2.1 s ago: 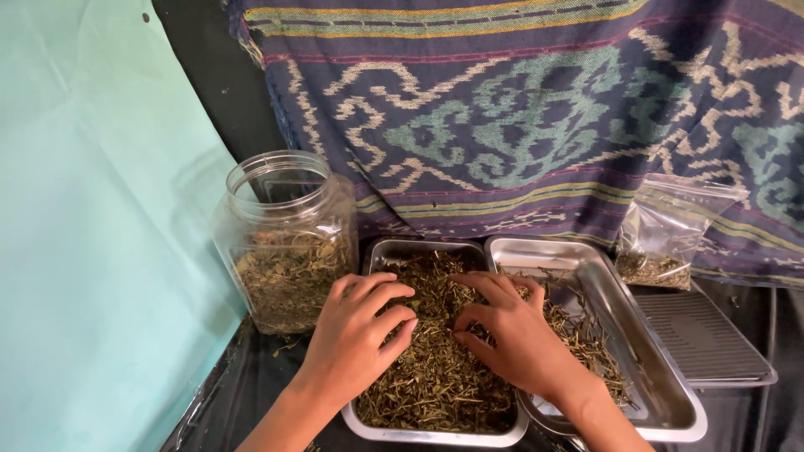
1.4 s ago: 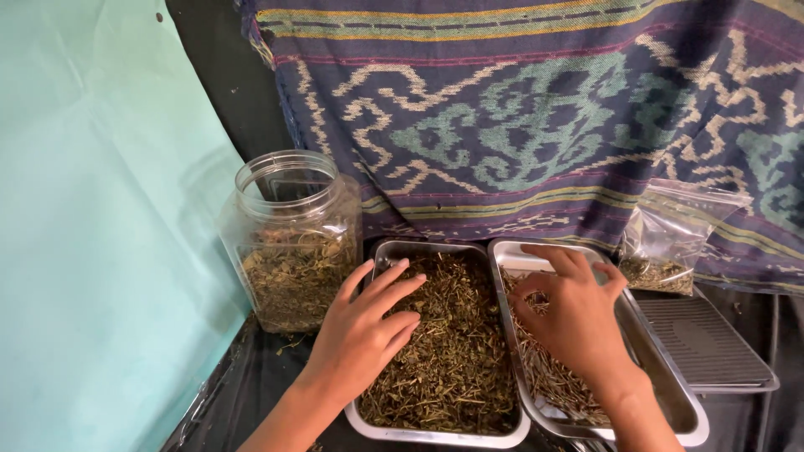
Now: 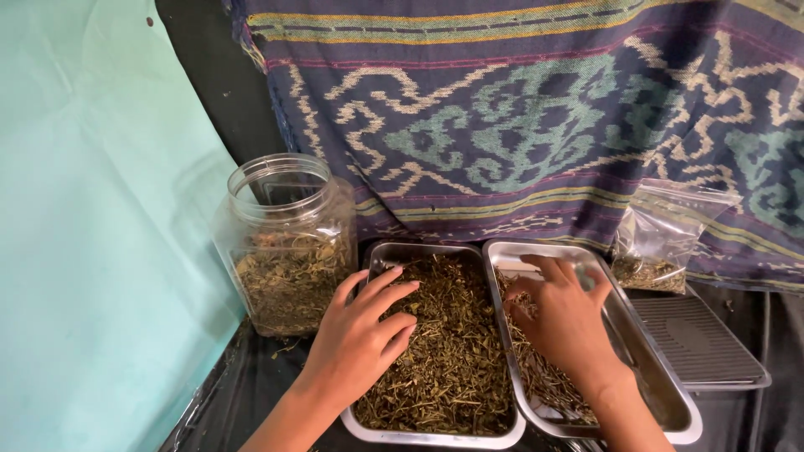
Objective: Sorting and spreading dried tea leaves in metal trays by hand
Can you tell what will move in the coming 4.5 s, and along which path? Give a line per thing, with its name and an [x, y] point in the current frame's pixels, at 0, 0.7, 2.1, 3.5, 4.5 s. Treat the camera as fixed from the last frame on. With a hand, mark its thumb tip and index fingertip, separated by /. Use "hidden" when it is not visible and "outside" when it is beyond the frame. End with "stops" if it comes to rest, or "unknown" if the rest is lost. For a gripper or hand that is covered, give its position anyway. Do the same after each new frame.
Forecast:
left hand: [411, 329]/[413, 327] [414, 332]/[416, 333] [441, 349]/[438, 313] [309, 201]/[314, 212] [411, 317]/[417, 303]
right hand: [508, 310]/[506, 301] [493, 313]/[489, 305] [445, 322]/[444, 325] [454, 321]/[450, 318] [439, 365]/[442, 330]

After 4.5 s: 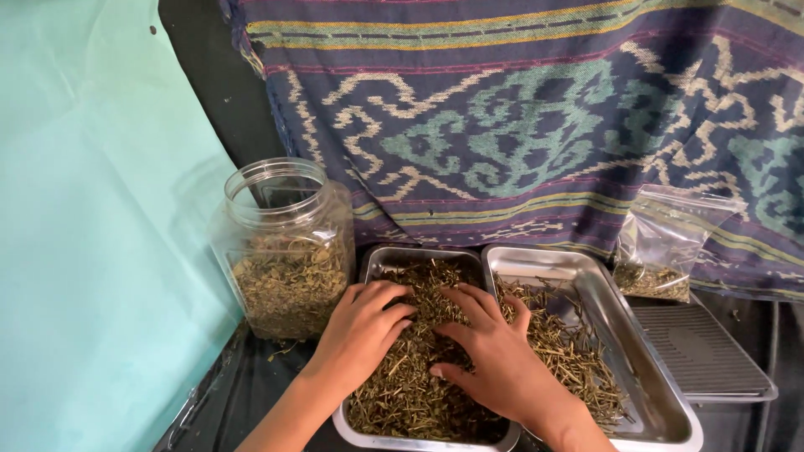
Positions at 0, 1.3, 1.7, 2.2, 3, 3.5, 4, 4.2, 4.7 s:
left hand: [405, 323]/[412, 309] [323, 204]/[313, 215] [271, 183]/[270, 191] [416, 318]/[422, 302] [415, 319]/[411, 318] [410, 317]/[410, 312] [416, 322]/[420, 318] [437, 339]/[433, 329] [423, 331]/[423, 326]
right hand: [432, 372]/[436, 336] [445, 332]/[446, 316] [446, 338]/[446, 321] [456, 328]/[459, 327] [479, 312]/[459, 295] [446, 322]/[451, 313] [444, 339]/[444, 338] [441, 336]/[440, 329] [444, 327]/[436, 319]

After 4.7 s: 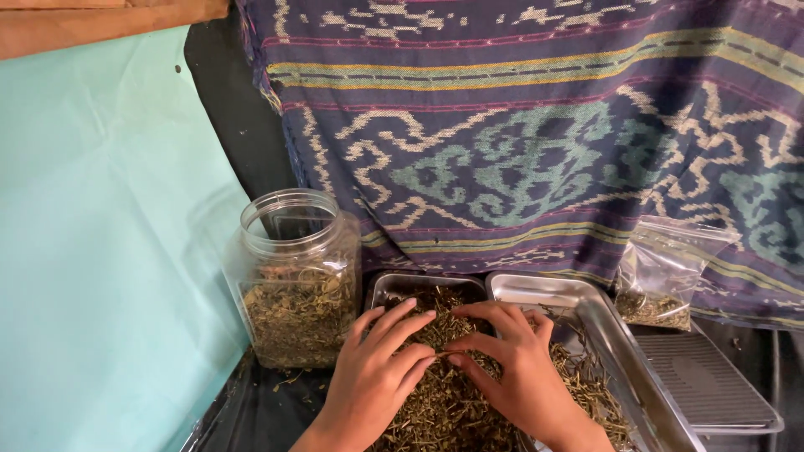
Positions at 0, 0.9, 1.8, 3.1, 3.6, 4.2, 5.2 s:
left hand: [432, 362]/[432, 357] [425, 358]/[425, 354] [432, 362]/[432, 354] [421, 357]/[425, 355] stops
right hand: [453, 359]/[445, 350] [455, 363]/[463, 358] [447, 365]/[443, 354] [550, 366]/[544, 351] [577, 409]/[563, 357] [527, 375]/[508, 360] [458, 388]/[454, 367]

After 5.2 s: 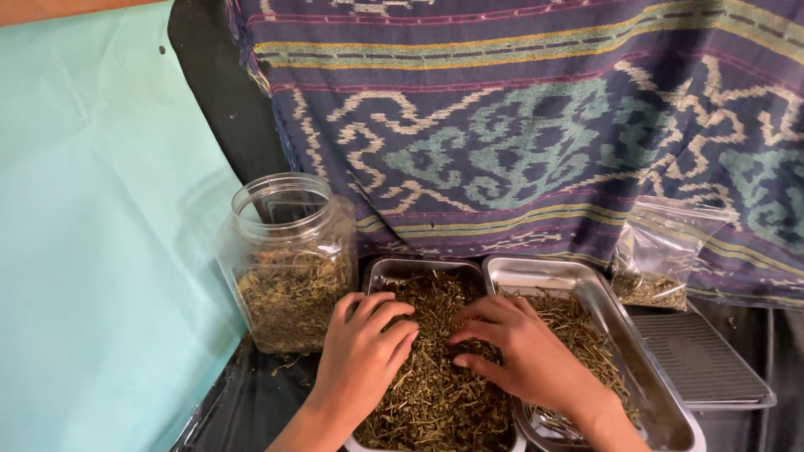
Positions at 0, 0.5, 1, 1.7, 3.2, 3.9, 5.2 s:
left hand: [414, 334]/[416, 330] [413, 331]/[416, 323] [430, 341]/[430, 331] [427, 344]/[430, 338] [424, 339]/[425, 332] stops
right hand: [454, 367]/[450, 347] [423, 375]/[423, 369] [445, 338]/[442, 334] [446, 340]/[442, 334] [448, 352]/[449, 348] [503, 310]/[497, 299] [513, 308]/[513, 298]

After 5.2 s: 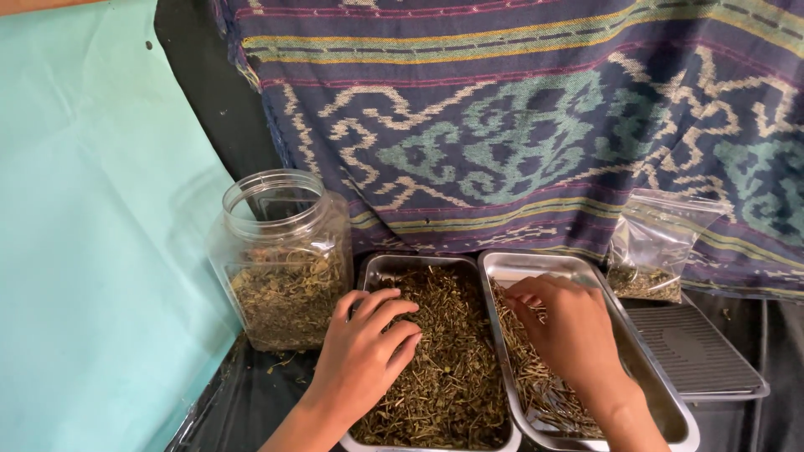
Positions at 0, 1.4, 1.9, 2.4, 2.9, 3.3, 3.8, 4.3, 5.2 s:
left hand: [416, 336]/[416, 336] [405, 322]/[406, 309] [405, 324]/[407, 315] [405, 324]/[405, 318] [406, 325]/[406, 319] [403, 322]/[396, 327] [405, 324]/[397, 328] [405, 326]/[401, 326] [406, 328]/[405, 326]
right hand: [508, 303]/[508, 293] [405, 436]/[390, 362] [429, 352]/[427, 317] [439, 395]/[432, 371] [426, 375]/[421, 352] [438, 437]/[405, 420] [425, 363]/[423, 354] [452, 332]/[448, 324] [444, 357]/[446, 355]

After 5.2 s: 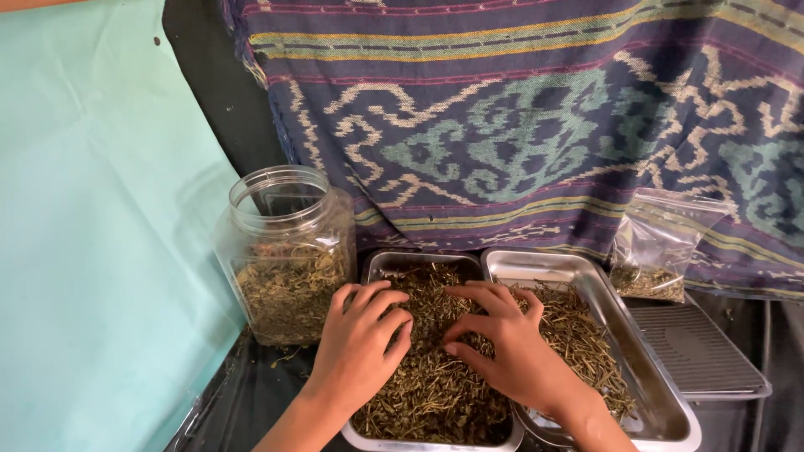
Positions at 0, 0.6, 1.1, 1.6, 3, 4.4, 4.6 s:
left hand: [410, 324]/[408, 321] [412, 326]/[410, 325] [445, 363]/[444, 341] [428, 340]/[428, 334] [411, 323]/[404, 315] [439, 354]/[446, 347] [437, 348]/[440, 345]
right hand: [447, 353]/[449, 351] [455, 370]/[453, 364] [455, 355]/[455, 351] [445, 352]/[441, 337] [436, 426]/[439, 402] [447, 364]/[451, 358] [450, 362]/[449, 352]

